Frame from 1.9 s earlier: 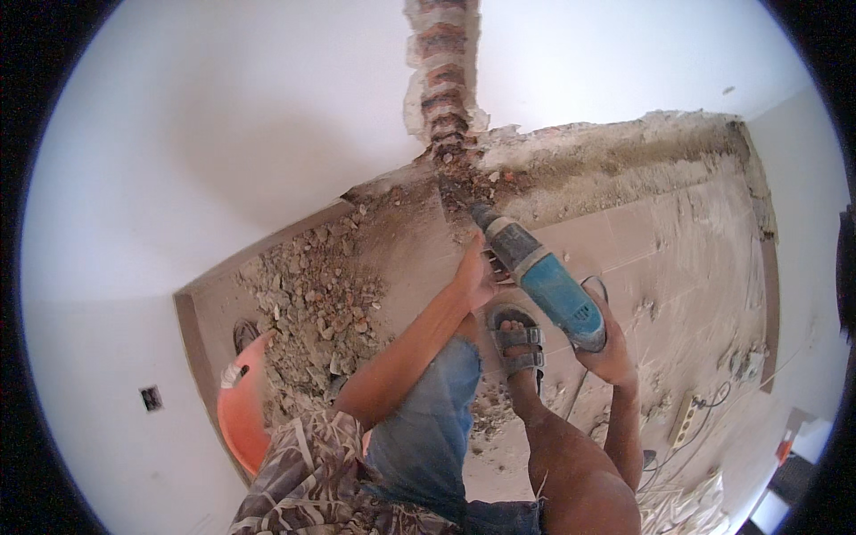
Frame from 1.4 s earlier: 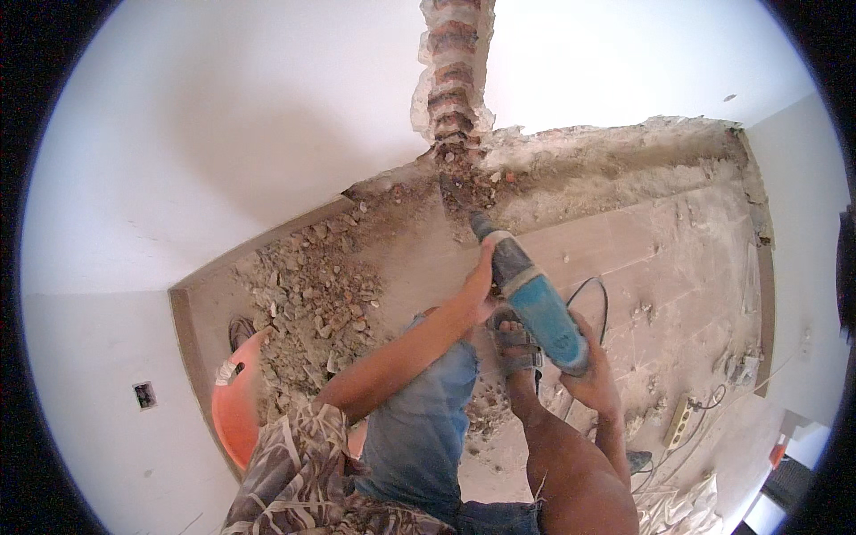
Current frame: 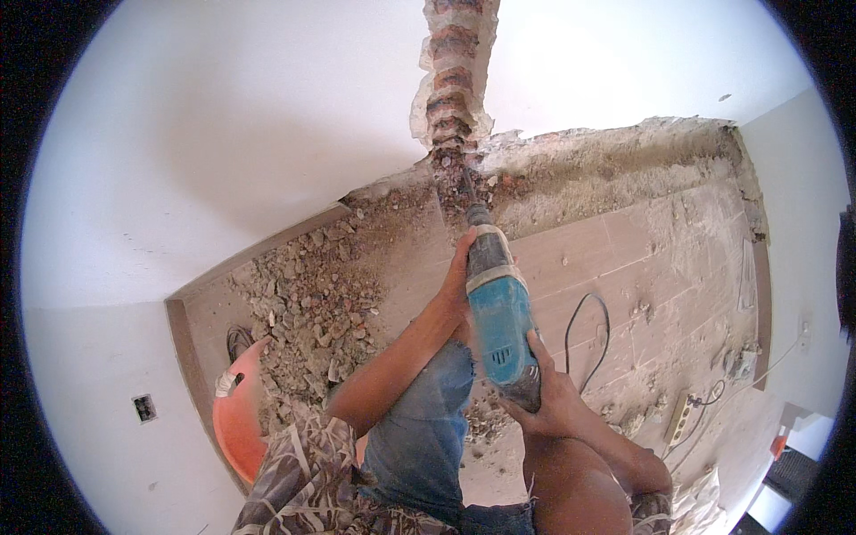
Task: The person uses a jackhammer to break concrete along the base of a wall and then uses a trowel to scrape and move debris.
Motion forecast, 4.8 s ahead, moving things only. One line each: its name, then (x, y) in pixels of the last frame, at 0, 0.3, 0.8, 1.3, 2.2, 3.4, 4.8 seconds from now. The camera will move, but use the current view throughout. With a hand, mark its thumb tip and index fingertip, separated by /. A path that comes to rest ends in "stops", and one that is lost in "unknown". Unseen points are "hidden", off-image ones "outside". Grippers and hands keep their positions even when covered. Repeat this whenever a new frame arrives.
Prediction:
blue electric jackhammer: (498, 310) (494, 301) (516, 293) (526, 292) (590, 269) (493, 113) (543, 137)
left hand: (464, 228)/(501, 247) (460, 224)/(495, 241) (484, 216)/(503, 228) (491, 211)/(508, 226) (509, 168)/(540, 180) (431, 123)/(482, 102) (441, 125)/(496, 116)
right hand: (505, 403)/(534, 329) (503, 392)/(530, 320) (517, 372)/(549, 313) (526, 364)/(558, 306) (610, 380)/(662, 291) (509, 133)/(506, 52) (554, 182)/(579, 98)

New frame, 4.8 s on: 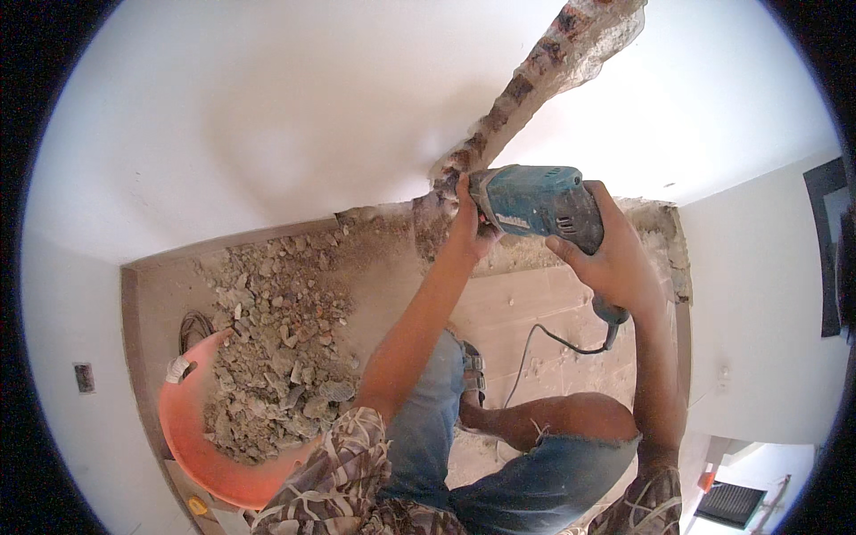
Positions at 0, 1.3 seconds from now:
left hand: (454, 174)/(494, 177) (482, 126)/(487, 107)
right hand: (551, 233)/(574, 187) (486, 390)/(519, 364)

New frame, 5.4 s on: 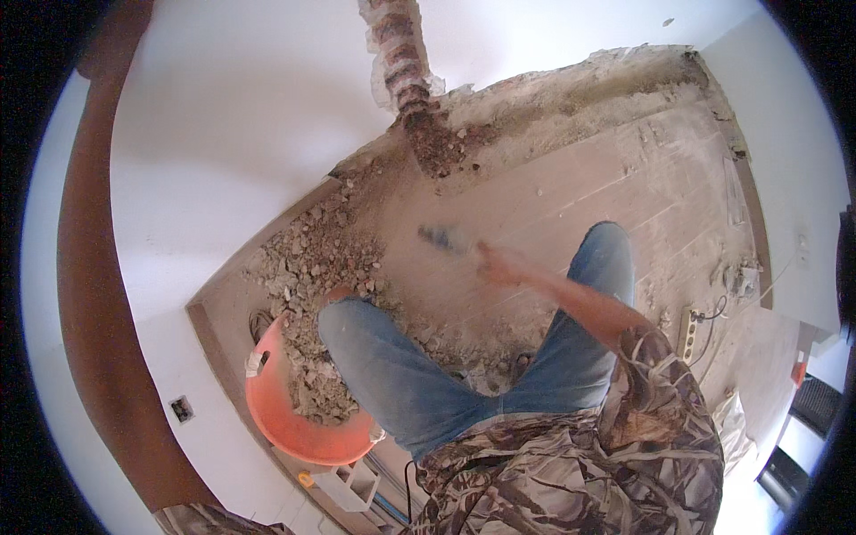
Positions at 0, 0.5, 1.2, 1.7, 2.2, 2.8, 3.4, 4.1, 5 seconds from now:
metal hand trowel: (448, 241) (485, 147) (440, 138) (464, 150) (429, 155) (449, 135) (436, 154) (418, 163) (439, 177)
right hand: (476, 281)/(475, 256) (456, 167)/(459, 160) (442, 179)/(442, 149) (454, 174)/(466, 160) (411, 190)/(432, 164) (449, 178)/(454, 149) (444, 191)/(450, 160) (413, 215)/(416, 184) (438, 208)/(438, 186)

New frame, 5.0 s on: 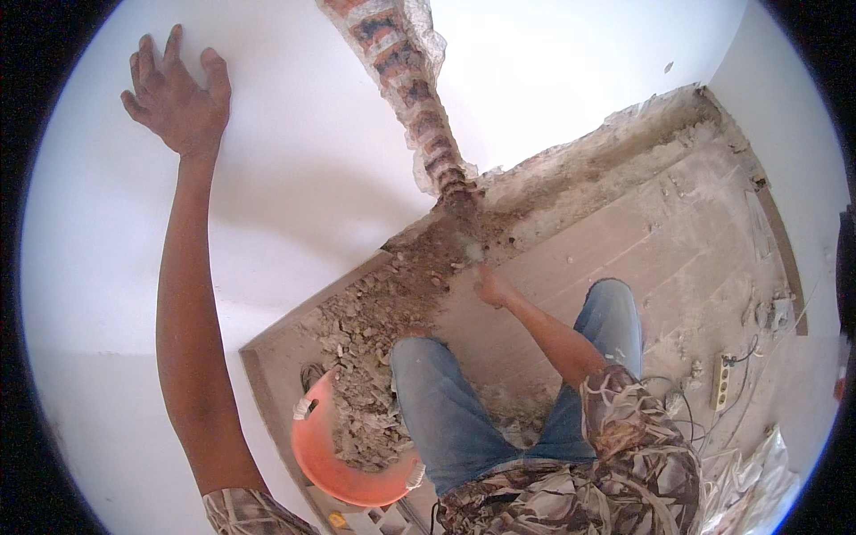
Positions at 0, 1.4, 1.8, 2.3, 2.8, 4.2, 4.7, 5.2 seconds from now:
metal hand trowel: (473, 253) (454, 301) (535, 257) (508, 278) (468, 247) (467, 223) (460, 237) (480, 227)
left hand: (219, 43)/(182, 20) (211, 43)/(182, 14) (181, 62)/(154, 33) (216, 42)/(189, 14) (213, 43)/(182, 24) (213, 44)/(181, 26) (196, 67)/(167, 49) (219, 46)/(187, 26)
right hand: (473, 281)/(473, 262) (474, 316)/(469, 290) (515, 286)/(535, 276) (493, 312)/(506, 296) (473, 284)/(480, 259) (472, 245)/(484, 229) (472, 262)/(475, 238) (478, 257)/(486, 239)

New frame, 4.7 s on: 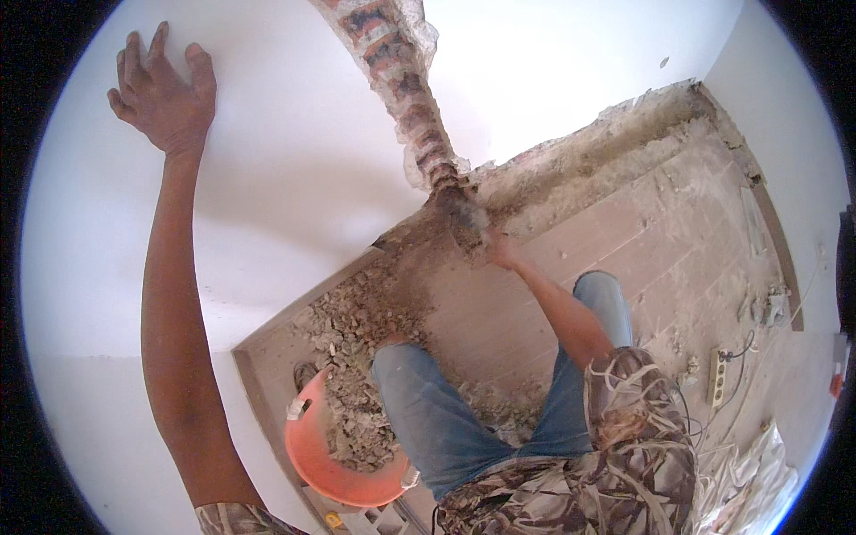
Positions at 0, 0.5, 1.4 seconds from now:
metal hand trowel: (472, 221) (492, 212) (685, 233)
left hand: (200, 40)/(169, 22) (225, 17)/outside outside
right hand: (484, 247)/(487, 223) (489, 243)/(498, 225) (683, 307)/(688, 279)

